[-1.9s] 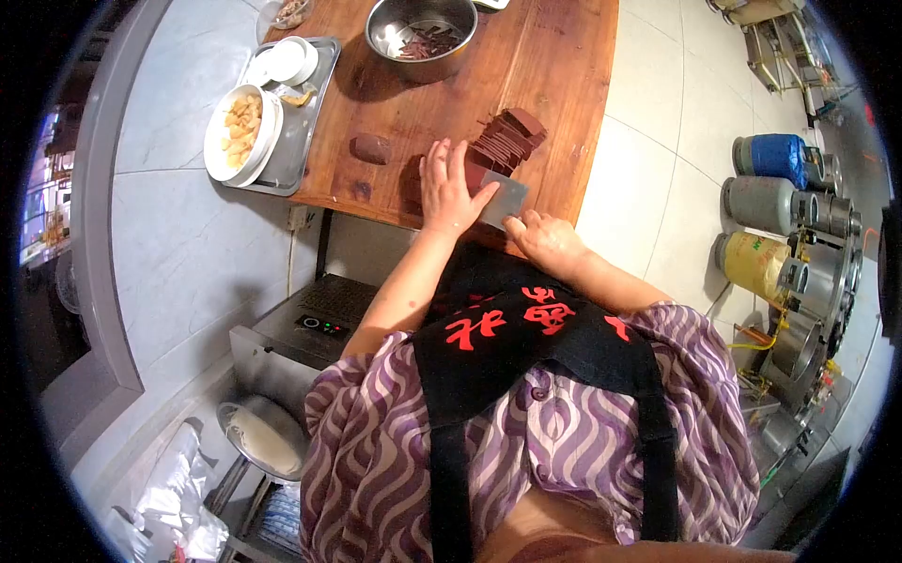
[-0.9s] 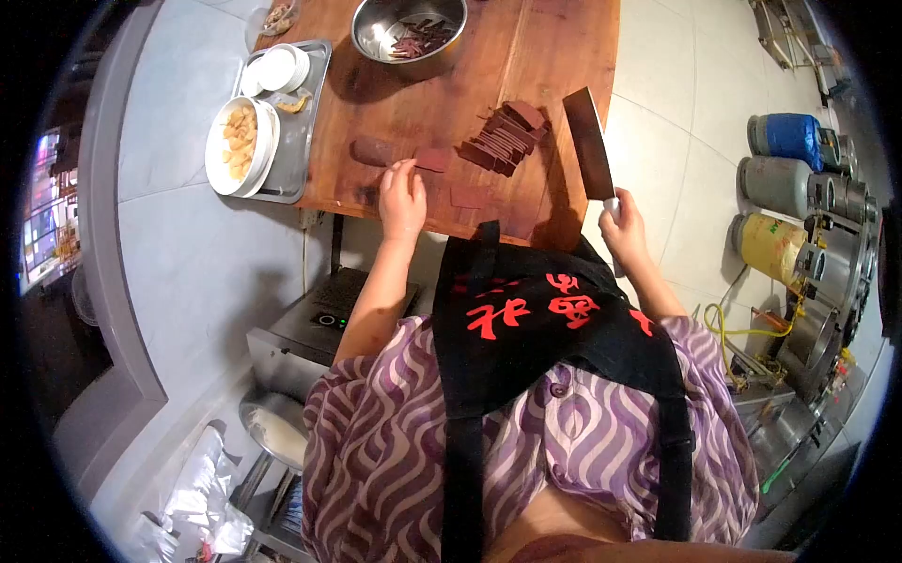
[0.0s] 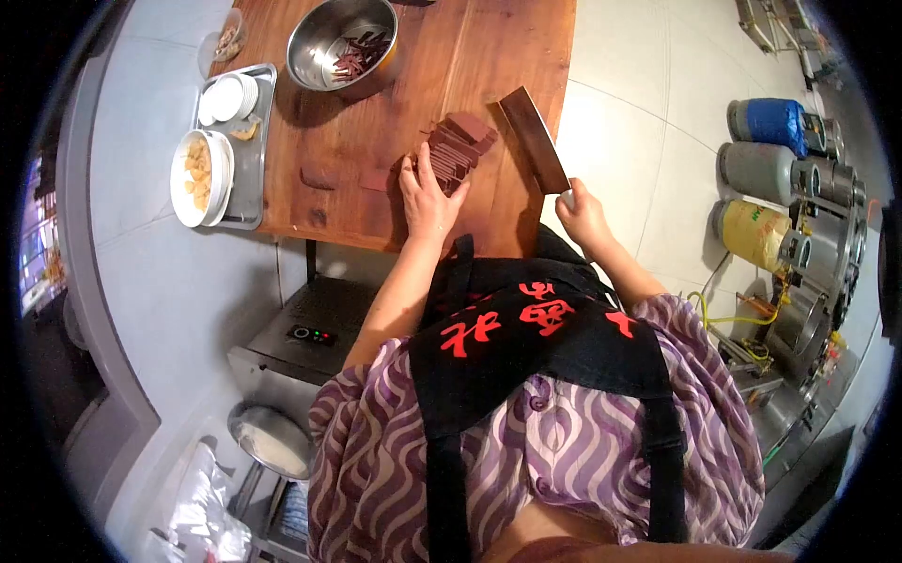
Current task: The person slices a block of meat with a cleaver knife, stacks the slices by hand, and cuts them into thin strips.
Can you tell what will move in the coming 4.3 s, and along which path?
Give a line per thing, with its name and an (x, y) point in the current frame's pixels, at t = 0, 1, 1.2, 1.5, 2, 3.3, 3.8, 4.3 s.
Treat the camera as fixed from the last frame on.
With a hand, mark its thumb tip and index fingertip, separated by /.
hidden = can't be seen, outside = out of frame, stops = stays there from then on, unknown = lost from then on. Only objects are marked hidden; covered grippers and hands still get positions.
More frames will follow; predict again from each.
steel cleaver with white handle: (536, 142) (517, 142) (520, 143) (522, 143) (521, 143) (509, 65) (519, 69) (519, 69)
stack of dark red meat slices: (457, 151) (437, 156) (439, 153) (439, 152) (446, 152) (443, 155) (439, 167) (441, 167)
left hand: (466, 186)/(420, 144) (442, 186)/(399, 153) (446, 186)/(400, 154) (452, 180)/(405, 143) (461, 177)/(419, 144) (464, 190)/(441, 165) (467, 207)/(444, 178) (433, 203)/(446, 172)
right hand: (561, 199)/(565, 183) (546, 196)/(551, 182) (547, 196)/(551, 182) (547, 197)/(553, 182) (547, 198)/(554, 186) (545, 108)/(533, 86) (508, 193)/(495, 181) (487, 198)/(474, 185)

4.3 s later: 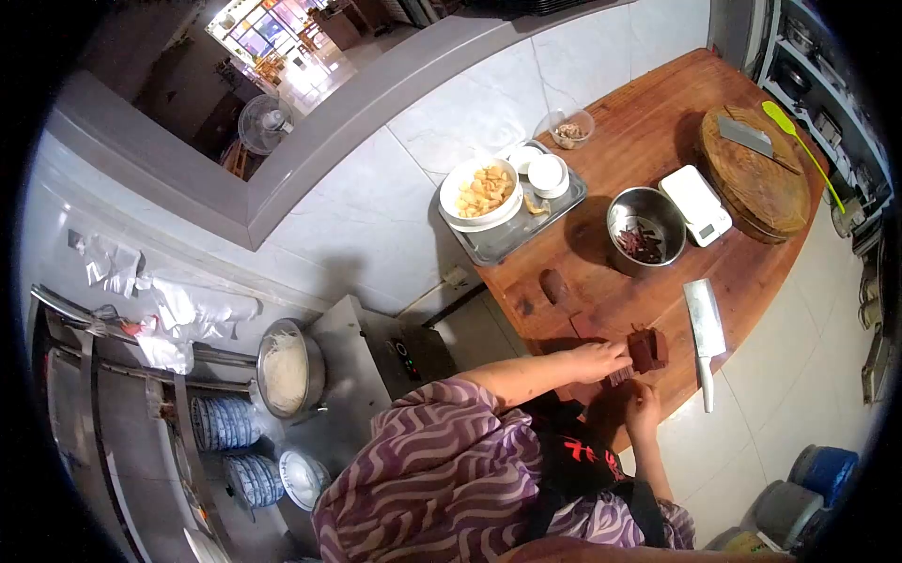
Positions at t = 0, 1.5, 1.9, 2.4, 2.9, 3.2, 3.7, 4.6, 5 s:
stack of dark red meat slices: (640, 355) (635, 367) (641, 365) (638, 367) (643, 366) (645, 369) (647, 367) (642, 373) (650, 369)
left hand: (606, 370)/(630, 360) (613, 375)/(638, 353) (616, 375)/(642, 354) (611, 376)/(641, 355) (630, 361)/(646, 334) (632, 355)/(648, 340) (640, 346)/(650, 330) (635, 361)/(641, 360) (642, 370)/(648, 365)
right hand: (636, 395)/(637, 381) (643, 380)/(644, 375) (647, 384)/(652, 374) (627, 389)/(644, 379) (625, 399)/(648, 375) (626, 399)/(651, 380) (627, 393)/(670, 380) (625, 401)/(659, 385) (620, 398)/(658, 382)

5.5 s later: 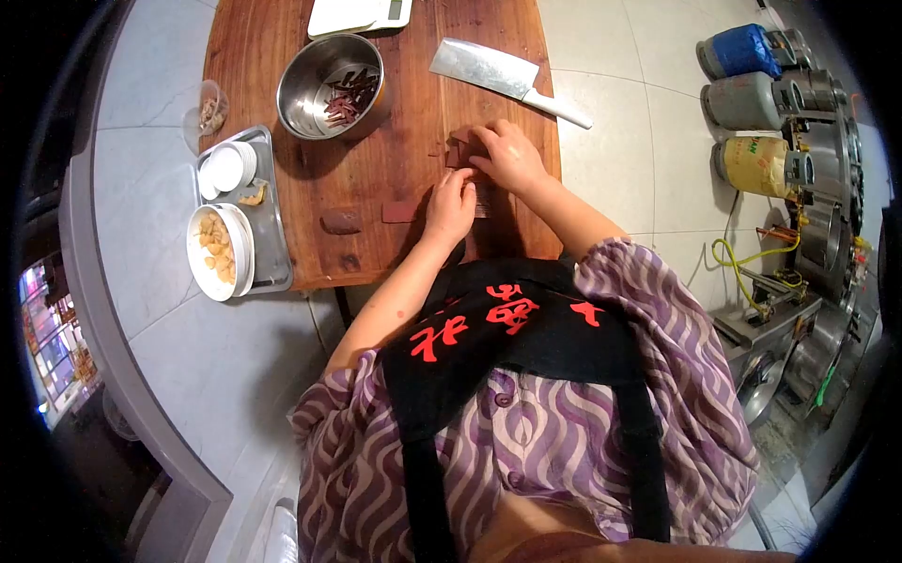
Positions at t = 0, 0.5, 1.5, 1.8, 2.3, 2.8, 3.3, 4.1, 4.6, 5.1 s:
steel cleaver with white handle: (492, 72) (492, 72) (492, 72) (492, 72) (492, 72) (492, 72) (492, 72) (492, 72) (474, 74) (496, 99)
stack of dark red meat slices: (475, 179) (475, 180) (474, 174) (471, 176) (474, 176) (472, 177) (470, 179) (473, 165) (466, 165) (452, 164)
left hand: (470, 182)/(471, 174) (461, 192)/(461, 171) (465, 195)/(467, 176) (460, 191)/(457, 164) (452, 171)/(448, 146) (452, 184)/(433, 154) (459, 212)/(431, 168) (495, 181)/(478, 139) (488, 164)/(440, 123) (467, 166)/(435, 131)
right hand: (484, 150)/(479, 127) (490, 180)/(475, 172) (490, 174)/(480, 164) (489, 169)/(477, 153) (503, 180)/(501, 150) (498, 190)/(505, 157) (505, 196)/(493, 167) (531, 142)/(525, 112) (530, 115)/(513, 96) (547, 151)/(541, 130)

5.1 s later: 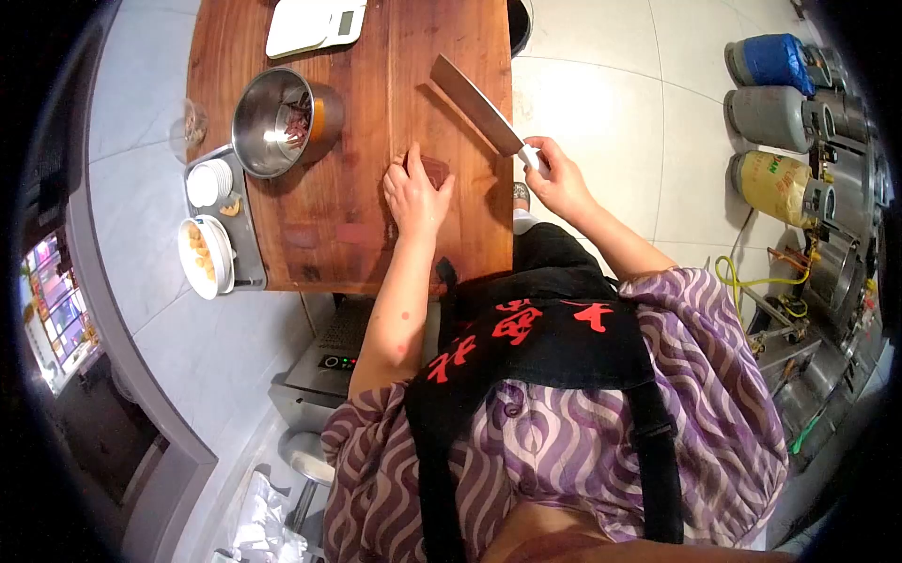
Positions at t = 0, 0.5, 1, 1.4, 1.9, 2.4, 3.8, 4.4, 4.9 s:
steel cleaver with white handle: (479, 108) (486, 111) (489, 109) (490, 110) (491, 106) (493, 106) (471, 144) (454, 157) (460, 152)
stack of dark red meat slices: (431, 176) (424, 201) (428, 189) (433, 184) (443, 176) (443, 174) (439, 191) (433, 197) (434, 197)
left hand: (446, 180)/(411, 143) (415, 243)/(380, 222) (452, 205)/(395, 176) (451, 191)/(395, 167) (462, 169)/(420, 141) (460, 174)/(430, 145) (456, 193)/(439, 162) (453, 186)/(438, 171) (453, 188)/(439, 172)
right hand: (529, 169)/(525, 145) (544, 161)/(538, 138) (543, 160)/(540, 137) (543, 161)/(540, 136) (545, 156)/(542, 132) (545, 152)/(543, 135) (527, 172)/(528, 165) (518, 182)/(516, 173) (523, 181)/(520, 172)

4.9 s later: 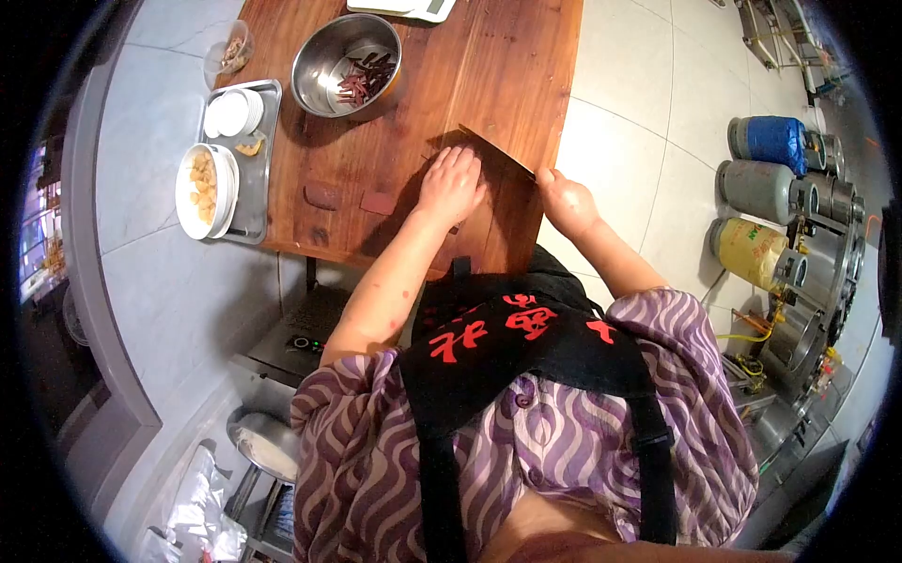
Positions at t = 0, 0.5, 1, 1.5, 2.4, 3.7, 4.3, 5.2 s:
steel cleaver with white handle: (500, 153) (488, 160) (486, 158) (512, 135) (516, 133) (505, 144) (496, 143) (504, 143)
stack of dark red meat slices: (465, 187) (461, 190) (459, 194) (462, 189) (456, 192) (459, 206) (458, 207) (457, 193)
left hand: (483, 184)/(474, 166) (480, 187)/(471, 171) (480, 186)/(471, 171) (462, 151)/(460, 135) (466, 126)/(471, 111) (479, 166)/(471, 152) (480, 162)/(471, 152) (449, 170)/(437, 152)
right hand: (547, 194)/(546, 185) (544, 194)/(542, 186) (539, 191)/(539, 182) (546, 172)/(550, 168) (549, 172)/(552, 169) (548, 177)/(549, 169) (547, 177)/(545, 168) (556, 170)/(554, 164)

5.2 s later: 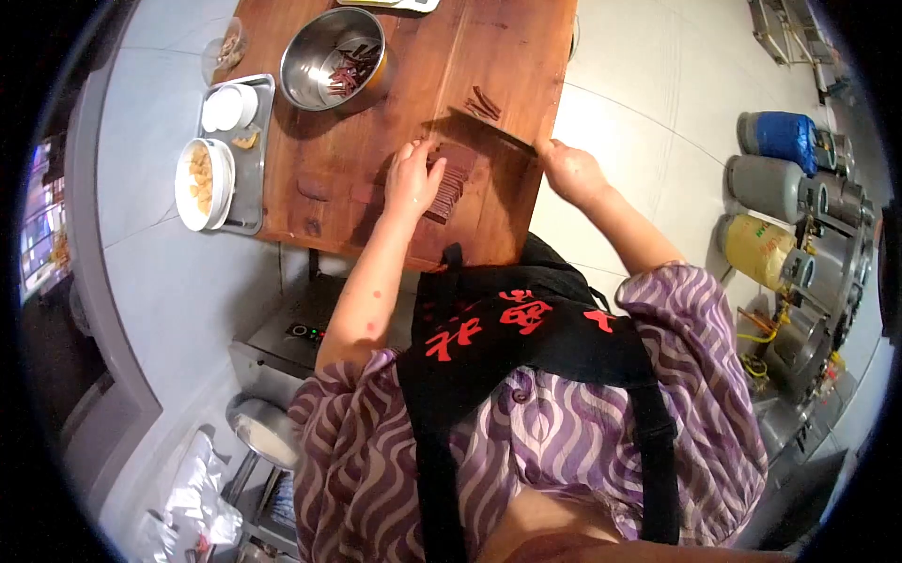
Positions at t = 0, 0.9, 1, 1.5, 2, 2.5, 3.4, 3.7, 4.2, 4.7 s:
steel cleaver with white handle: (495, 132) (496, 122) (498, 118) (507, 111) (496, 120) (488, 120) (482, 132) (481, 124) (480, 136) (479, 122)
stack of dark red meat slices: (448, 183) (463, 151) (465, 140) (463, 146) (460, 174) (459, 177) (458, 190) (457, 184) (456, 190) (454, 178)
left hand: (439, 160)/(427, 142) (477, 150)/(450, 114) (478, 140)/(448, 105) (471, 159)/(470, 131) (470, 145)/(468, 128) (472, 143)/(466, 136) (468, 153)/(462, 149) (470, 148)/(463, 144) (465, 158)/(461, 149) (450, 161)/(448, 140)
right hand: (549, 159)/(547, 153) (547, 144)/(550, 140) (551, 142)/(553, 138) (558, 139)/(557, 136) (551, 148)/(549, 141) (544, 151)/(543, 142) (539, 159)/(535, 148) (541, 156)/(537, 145) (537, 160)/(535, 150) (542, 148)/(538, 140)

